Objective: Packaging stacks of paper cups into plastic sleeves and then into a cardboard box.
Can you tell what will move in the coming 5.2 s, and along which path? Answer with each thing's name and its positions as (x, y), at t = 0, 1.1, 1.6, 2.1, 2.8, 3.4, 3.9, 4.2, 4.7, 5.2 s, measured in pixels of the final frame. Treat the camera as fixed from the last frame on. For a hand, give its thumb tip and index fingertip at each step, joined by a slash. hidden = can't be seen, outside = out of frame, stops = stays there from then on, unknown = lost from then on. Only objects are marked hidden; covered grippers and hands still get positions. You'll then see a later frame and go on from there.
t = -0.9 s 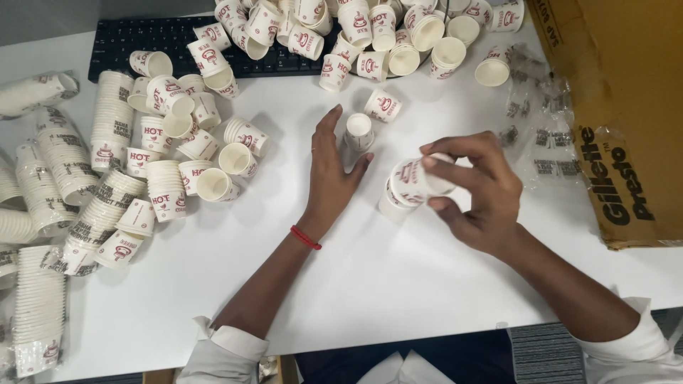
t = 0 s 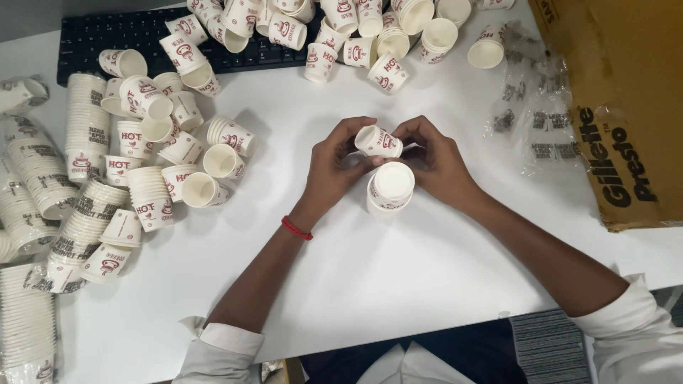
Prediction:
white paper cup with red print: (377, 141) (379, 146) (351, 147) (393, 176) (400, 186) stops
small white paper cup: hidden hidden (398, 132) (402, 87) stops
clear printed plastic sleeve: (509, 94) (509, 94) (509, 94) (509, 94) (407, 109) (368, 96) (349, 95) (330, 102) (366, 149) (371, 130)
left hand: (383, 160)/(374, 122) (384, 165)/(377, 129) (357, 164)/(342, 114) (405, 203)/(375, 149) (375, 163)/(368, 130) (366, 153)/(361, 154) (361, 151)/(359, 150) (349, 152)/(345, 153) (366, 159)/(363, 140) (347, 133)/(369, 132)
right hand: (388, 163)/(395, 136) (391, 168)/(403, 139) (409, 144)/(410, 128) (457, 137)/(454, 127) (412, 147)/(407, 138) (412, 145)/(407, 135) (415, 141)/(406, 141) (413, 150)/(404, 151) (411, 148)/(416, 129) (413, 149)/(414, 141)

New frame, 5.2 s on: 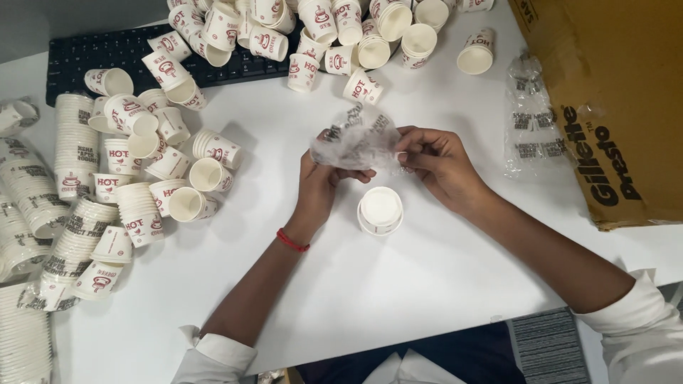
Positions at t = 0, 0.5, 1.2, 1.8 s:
clear printed plastic sleeve: (357, 144) (369, 146) (412, 169) (403, 174)
left hand: (334, 148)/(357, 145) (368, 158)/(371, 134) (364, 127)/(373, 125) (368, 137)/(367, 130)
right hand: (402, 160)/(402, 153) (408, 161)/(405, 150) (411, 160)/(400, 147) (419, 141)/(410, 135)

